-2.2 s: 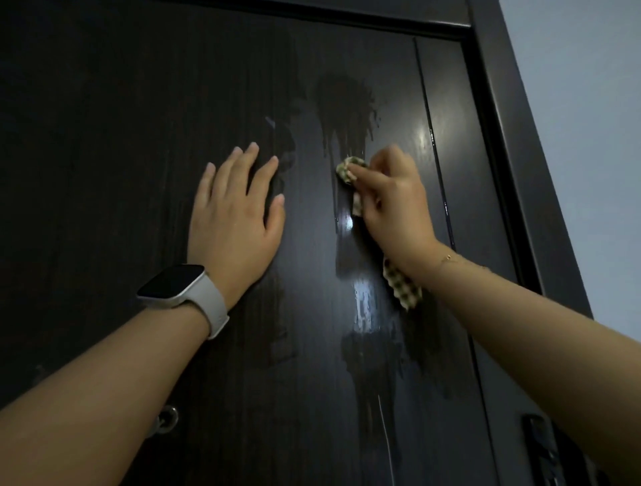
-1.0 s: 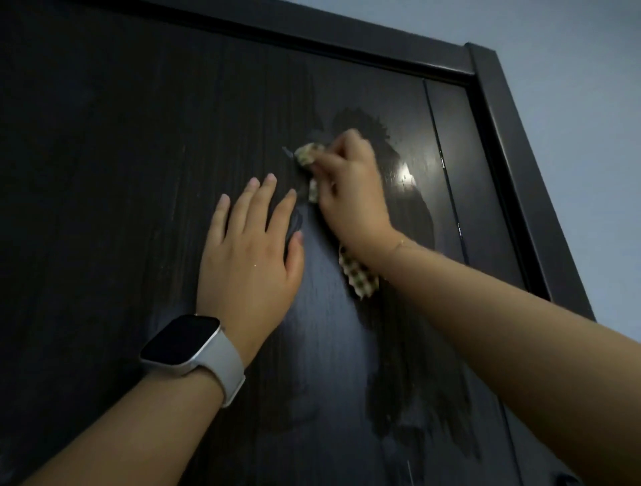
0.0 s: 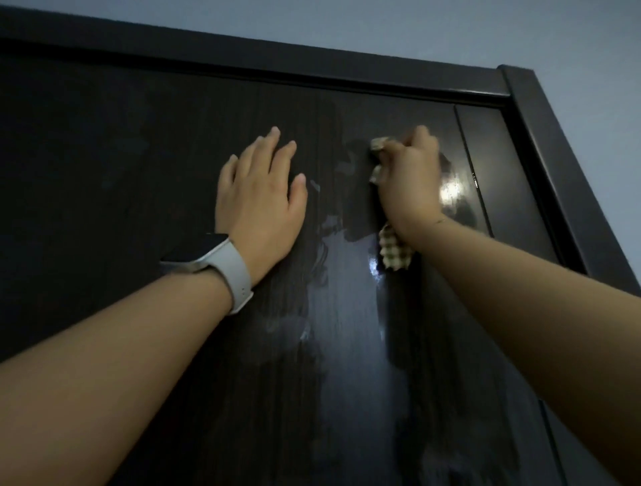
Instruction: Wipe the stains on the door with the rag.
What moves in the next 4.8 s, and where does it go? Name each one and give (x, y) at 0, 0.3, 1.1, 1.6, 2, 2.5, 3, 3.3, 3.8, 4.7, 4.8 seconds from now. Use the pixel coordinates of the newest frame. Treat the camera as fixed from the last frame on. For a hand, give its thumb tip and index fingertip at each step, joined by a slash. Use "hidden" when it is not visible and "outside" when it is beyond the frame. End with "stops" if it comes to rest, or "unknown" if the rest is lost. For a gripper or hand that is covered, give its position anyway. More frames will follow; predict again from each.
beige checkered rag: (380, 150) (395, 137) (439, 120) (306, 96) (452, 115) (454, 115) (483, 133) (486, 124) (443, 112) (539, 309) (551, 359)
left hand: (295, 176)/(286, 142) (301, 185)/(290, 151) (305, 189)/(293, 157) (303, 189)/(291, 157) (308, 189)/(297, 157) (437, 153)/(430, 123) (447, 176)/(431, 149) (447, 174)/(431, 148) (446, 177)/(429, 153) (485, 233)/(463, 207) (481, 253)/(458, 221)
right hand: (389, 157)/(385, 152) (402, 140)/(397, 133) (446, 116)/(451, 111) (313, 95)/(311, 88) (460, 112)/(459, 110) (465, 113)/(457, 115) (495, 132)/(485, 133) (497, 125)/(490, 128) (448, 112)/(445, 114) (559, 341)/(539, 302) (577, 392)/(552, 347)

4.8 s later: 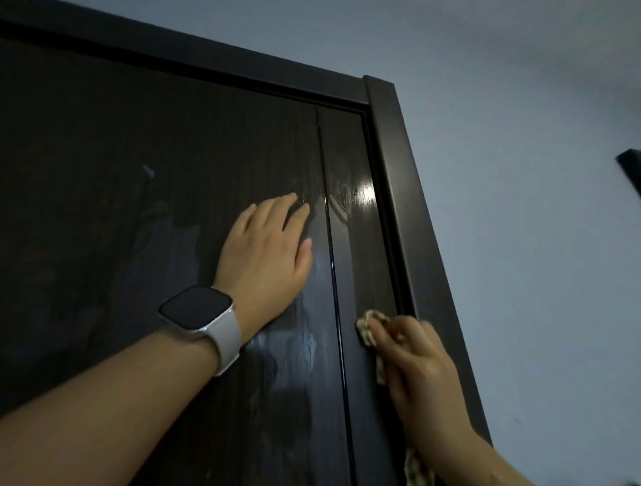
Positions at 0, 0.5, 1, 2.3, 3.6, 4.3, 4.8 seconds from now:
beige checkered rag: (369, 333) (333, 182) (374, 426) (294, 320) (308, 378) (254, 443) (246, 480)
left hand: (305, 238)/(298, 210) (291, 255)/(284, 221) (292, 256)/(285, 220) (251, 269)/(250, 230) (209, 429)/(218, 366) (186, 453)/(208, 394) outside/(164, 444)
right hand: (386, 359)/(368, 322) (338, 185)/(337, 178) (395, 434)/(375, 403) (315, 321)/(295, 300) (329, 370)/(314, 347) (277, 444)/(263, 418) (259, 480)/(253, 456)

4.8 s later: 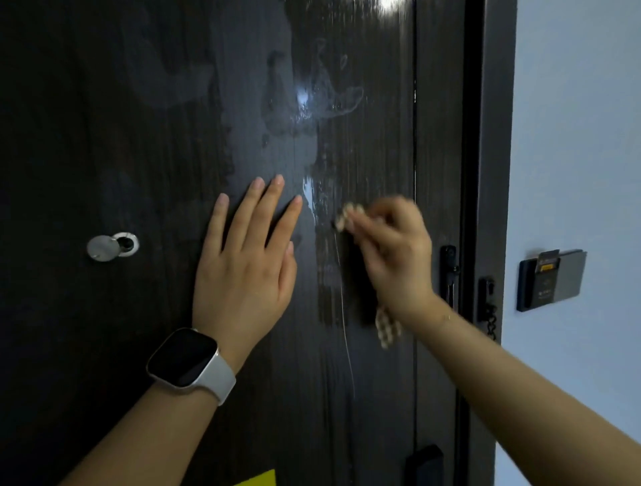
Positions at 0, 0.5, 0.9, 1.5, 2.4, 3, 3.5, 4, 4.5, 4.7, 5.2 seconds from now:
beige checkered rag: (347, 221) (337, 283) (342, 338) (346, 325) (348, 436) (328, 460) outside (296, 474) (296, 478) outside outside
left hand: (283, 240)/(289, 192) (283, 239)/(287, 193) (285, 240)/(289, 193) (288, 267)/(297, 230) (314, 376)/(305, 322) (276, 443)/(239, 383) (270, 465)/(238, 395) (266, 476)/(238, 412) (267, 476)/(239, 412) outside/(257, 443) outside/(262, 449)
right hand: (358, 220)/(351, 207) (348, 285)/(340, 265) (354, 344)/(346, 323) (352, 328)/(354, 336) (352, 435)/(349, 428) (335, 461)/(328, 451) outside/(313, 478) (303, 481)/(299, 466) (307, 484)/(299, 469) outside outside

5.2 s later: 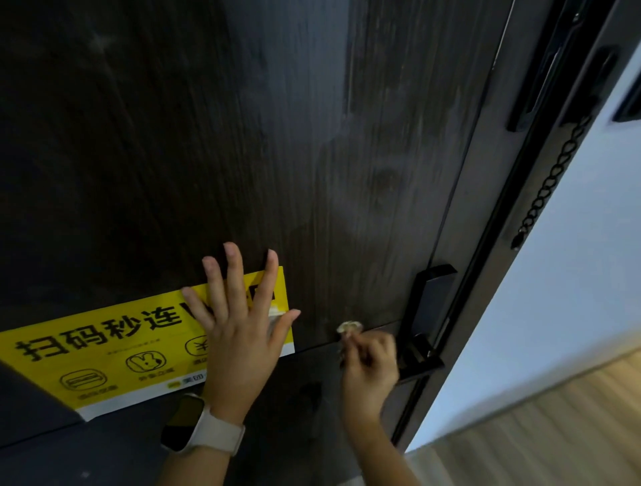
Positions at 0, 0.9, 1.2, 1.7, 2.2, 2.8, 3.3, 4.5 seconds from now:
beige checkered rag: (349, 330) (393, 307) (395, 317) (361, 318) (346, 291) (358, 325) (343, 337) (421, 233)
left hand: (294, 305)/(267, 246) (295, 304)/(267, 245) (295, 305)/(267, 246) (294, 304)/(266, 247) (294, 304)/(265, 246) (288, 303)/(266, 248) (294, 304)/(267, 244) (364, 258)/(362, 182)
right hand: (347, 338)/(345, 341) (403, 287)/(409, 281) (402, 307)/(401, 302) (363, 322)/(360, 313) (353, 302)/(348, 285) (360, 324)/(359, 328) (348, 337)/(348, 339) (430, 239)/(425, 222)

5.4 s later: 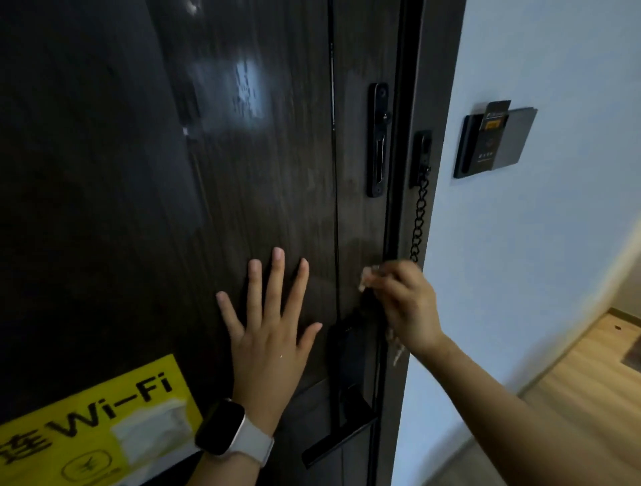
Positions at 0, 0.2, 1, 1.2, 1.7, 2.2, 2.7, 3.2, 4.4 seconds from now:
beige checkered rag: (368, 280) (371, 209) (371, 328) (368, 375) (351, 477) outside outside outside outside
left hand: (312, 320)/(295, 257) (313, 320)/(296, 258) (342, 337)/(336, 279) (346, 332)/(337, 281) outside/(272, 442) outside outside outside outside
right hand: (373, 279)/(368, 275) (383, 207)/(379, 203) (374, 331)/(372, 323) (371, 375)/(368, 376) (352, 462)/(349, 462) outside outside outside outside

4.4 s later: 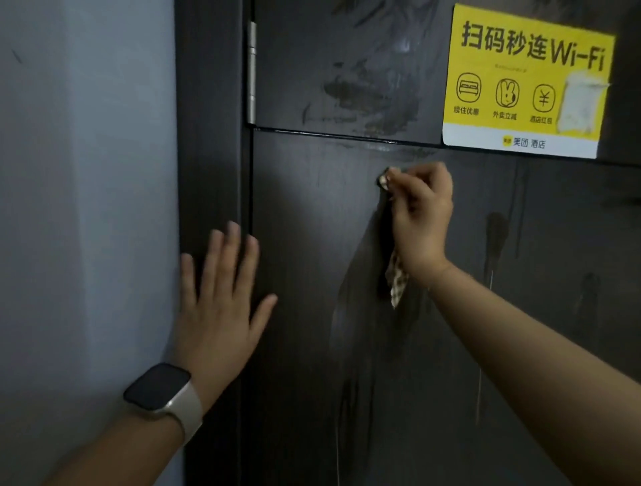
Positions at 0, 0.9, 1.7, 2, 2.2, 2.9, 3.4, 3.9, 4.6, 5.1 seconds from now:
beige checkered rag: (386, 186) (294, 253) (318, 294) (317, 238) (316, 290) (287, 346) (367, 419) outside outside (346, 470)
left hand: (269, 291)/(244, 233) (245, 281)/(228, 225) (245, 281)/(231, 227) (247, 288)/(232, 228) (246, 287)/(232, 230) (243, 327)/(221, 277) (287, 372)/(287, 313) (306, 401)/(291, 316) (308, 402)/(295, 315) (317, 468)/(306, 390)
right hand: (398, 185)/(391, 175) (304, 246)/(292, 247) (271, 205)/(262, 196) (271, 143)/(269, 144) (273, 196)/(263, 186) (273, 255)/(262, 247) (336, 337)/(333, 336) (336, 468)/(328, 461) (346, 456)/(336, 447) (352, 471)/(345, 452)

